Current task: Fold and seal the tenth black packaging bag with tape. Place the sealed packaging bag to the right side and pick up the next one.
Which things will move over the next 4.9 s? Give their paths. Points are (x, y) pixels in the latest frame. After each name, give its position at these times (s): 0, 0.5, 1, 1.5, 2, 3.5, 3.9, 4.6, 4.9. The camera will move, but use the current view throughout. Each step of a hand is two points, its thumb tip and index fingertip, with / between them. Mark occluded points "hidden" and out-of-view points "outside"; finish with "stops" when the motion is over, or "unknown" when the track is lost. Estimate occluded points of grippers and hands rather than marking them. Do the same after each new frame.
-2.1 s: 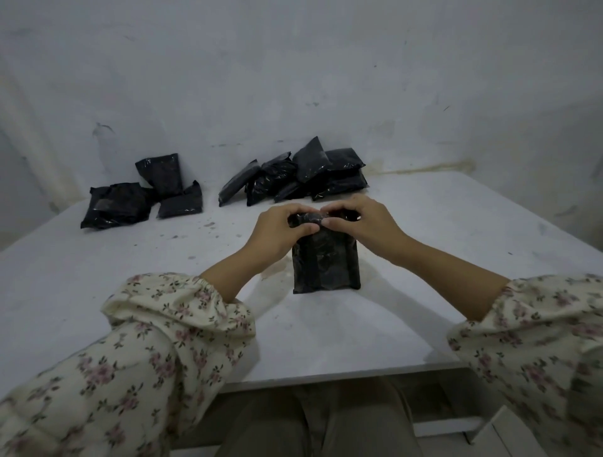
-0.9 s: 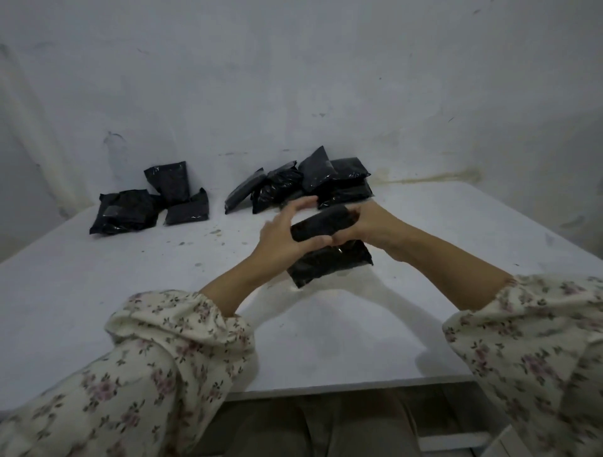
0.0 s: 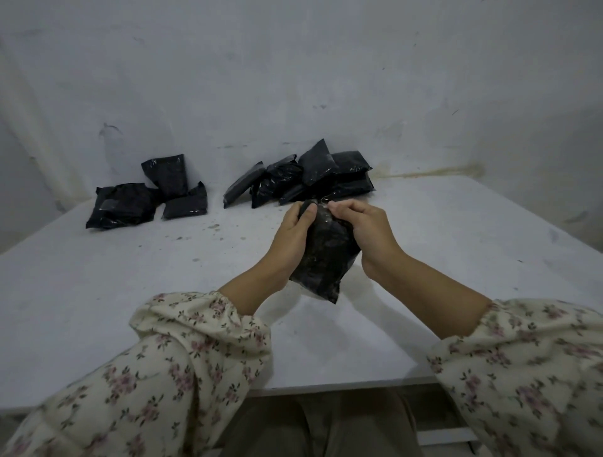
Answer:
black packaging bag: (326, 252) (325, 261) (325, 262) (310, 262) (280, 204) (294, 156) stops
black packaging bag: (186, 204) (186, 204) (186, 204) (186, 204) (186, 204) (186, 204) (186, 204) (227, 197) (252, 236)
left hand: (314, 201)/(324, 207) (313, 210)/(318, 219) (314, 208)/(314, 214) (301, 216)/(303, 207) (253, 205)/(251, 202) (187, 235)/(188, 224) (185, 233)/(185, 223) (187, 219)/(190, 216) (249, 227)/(249, 225)
right hand: (329, 205)/(325, 207) (322, 217)/(337, 188) (321, 228)/(320, 220) (313, 237)/(316, 224) (285, 217)/(291, 218) (195, 211)/(201, 211) (196, 206)/(211, 210) (242, 218)/(244, 215) (271, 256)/(273, 250)

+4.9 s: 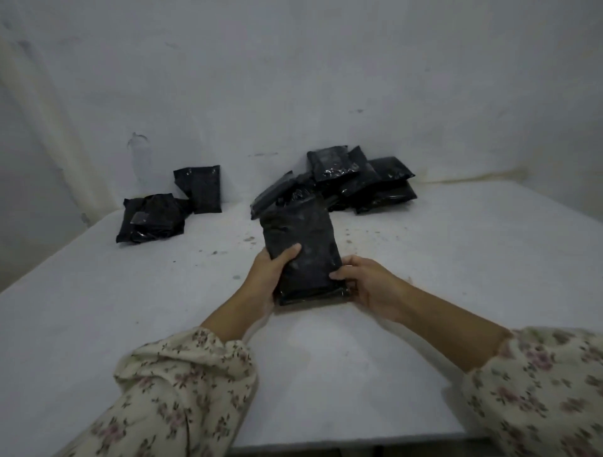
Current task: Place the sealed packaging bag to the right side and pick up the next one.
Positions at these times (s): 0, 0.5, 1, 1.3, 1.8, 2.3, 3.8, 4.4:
black packaging bag: (303, 253) (337, 285) (348, 299) (353, 314) (351, 306) (350, 306) (344, 311) (347, 316)
left hand: (300, 243)/(297, 240) (321, 261)/(325, 254) (319, 267)/(324, 256) (316, 295)/(325, 284) (329, 280)/(323, 270) (320, 277)/(317, 273) (305, 268)/(320, 270) (312, 296)/(319, 273)
right hand: (326, 275)/(326, 268) (351, 265)/(344, 257) (358, 273)/(352, 268) (361, 294)/(358, 288) (357, 275)/(365, 267) (367, 272)/(367, 264) (377, 267)/(361, 265) (369, 292)/(358, 279)

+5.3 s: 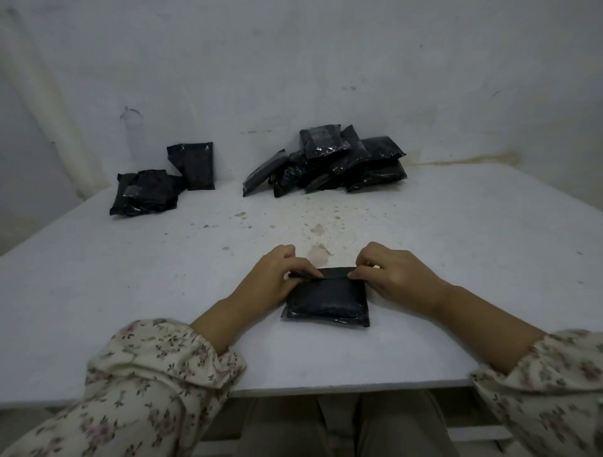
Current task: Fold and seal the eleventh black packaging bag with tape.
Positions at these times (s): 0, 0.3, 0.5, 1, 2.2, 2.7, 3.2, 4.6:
black packaging bag: (328, 298) (344, 305) (367, 308) (494, 305) outside outside outside (413, 289)
strip of clear tape: hidden hidden hidden hidden outside outside outside (431, 256)
left hand: (305, 276)/(321, 272) (331, 286)/(332, 283) (364, 297)/(370, 272) (519, 324)/(502, 279) outside outside outside (392, 220)/(399, 246)
right hand: (366, 269)/(355, 273) (371, 286)/(356, 286) (393, 288)/(379, 289) (524, 297)/(497, 280) outside outside outside (418, 232)/(404, 217)

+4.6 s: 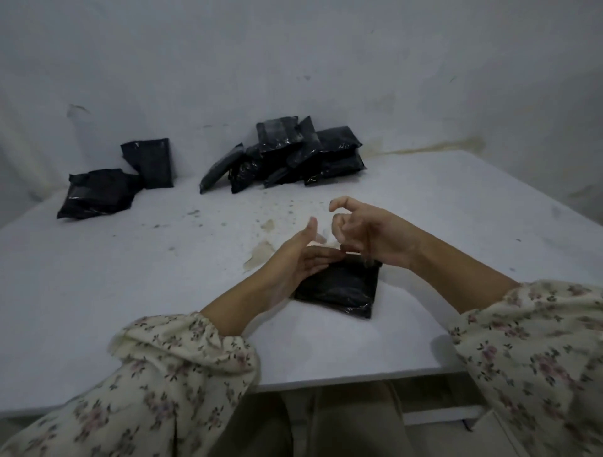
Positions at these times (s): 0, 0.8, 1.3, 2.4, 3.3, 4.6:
black packaging bag: (339, 285) (337, 288) (337, 284) (334, 286) (330, 284) (330, 272)
strip of clear tape: (358, 251) (343, 260) (341, 262) (340, 274) (325, 268) (328, 258)
left hand: (315, 216)/(330, 241) (314, 239)/(310, 245) (304, 236)/(300, 241) (295, 262)/(314, 262) (289, 246)/(293, 251) (297, 242)/(307, 254)
right hand: (344, 228)/(332, 213) (344, 258)/(331, 256) (376, 273)/(370, 273) (372, 278)/(390, 285) (322, 263)/(330, 266) (333, 253)/(332, 243)

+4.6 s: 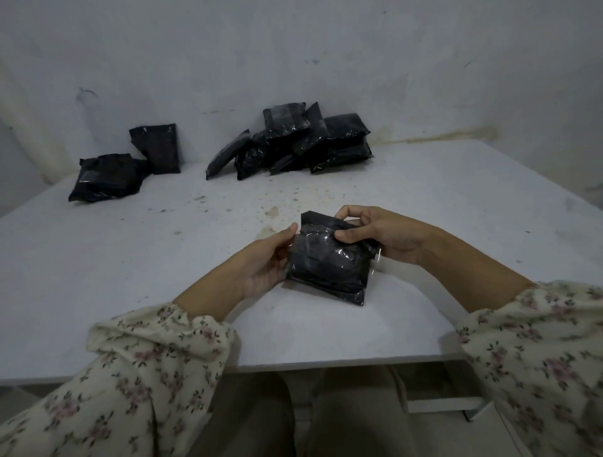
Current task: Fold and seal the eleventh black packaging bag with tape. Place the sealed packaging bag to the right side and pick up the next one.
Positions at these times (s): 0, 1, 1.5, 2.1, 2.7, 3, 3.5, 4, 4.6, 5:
black packaging bag: (332, 258) (327, 247) (313, 228) (305, 234) (279, 215) (265, 211) (274, 157) (283, 109) stops
strip of clear tape: (330, 244) (325, 234) (310, 221) (303, 224) (279, 209) (265, 203) (276, 151) (286, 105) stops
left hand: (300, 228)/(309, 241) (280, 218)/(296, 212) (287, 225)/(295, 213) (293, 217)/(293, 212) (267, 201)/(268, 195) (246, 198)/(248, 192) (238, 207)/(232, 194) (243, 201)/(239, 189) (219, 202)/(220, 192) (148, 204)/(144, 194)
right hand: (335, 239)/(334, 229) (325, 225)/(331, 214) (329, 212)/(328, 206) (318, 208)/(311, 217) (295, 199)/(300, 178) (277, 194)/(275, 198) (271, 168)/(271, 166) (269, 111)/(270, 110) (216, 174)/(221, 167) (147, 191)/(146, 186)

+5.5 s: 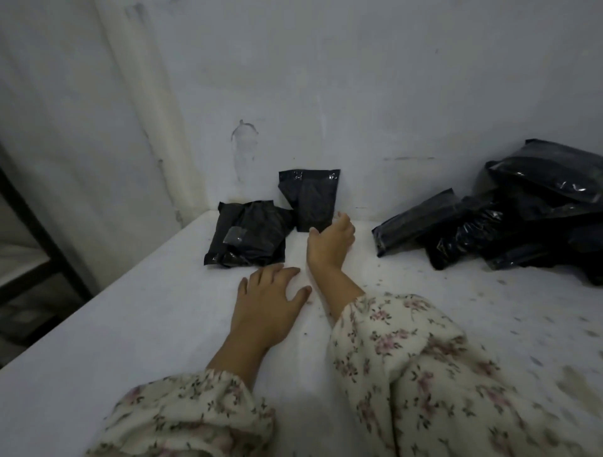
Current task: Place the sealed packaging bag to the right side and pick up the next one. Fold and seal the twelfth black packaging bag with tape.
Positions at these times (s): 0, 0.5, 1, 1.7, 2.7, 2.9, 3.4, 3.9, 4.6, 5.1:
black packaging bag: (311, 197) (310, 199) (336, 213) outside outside outside outside outside hidden hidden
left hand: (305, 283)/(297, 263) (307, 282)/(298, 263) (297, 268)/(291, 263) (550, 412)/(550, 394) outside outside outside outside unknown
right hand: (313, 228)/(338, 213) (318, 220)/(343, 211) (342, 248)/(347, 243) outside outside outside outside outside unknown

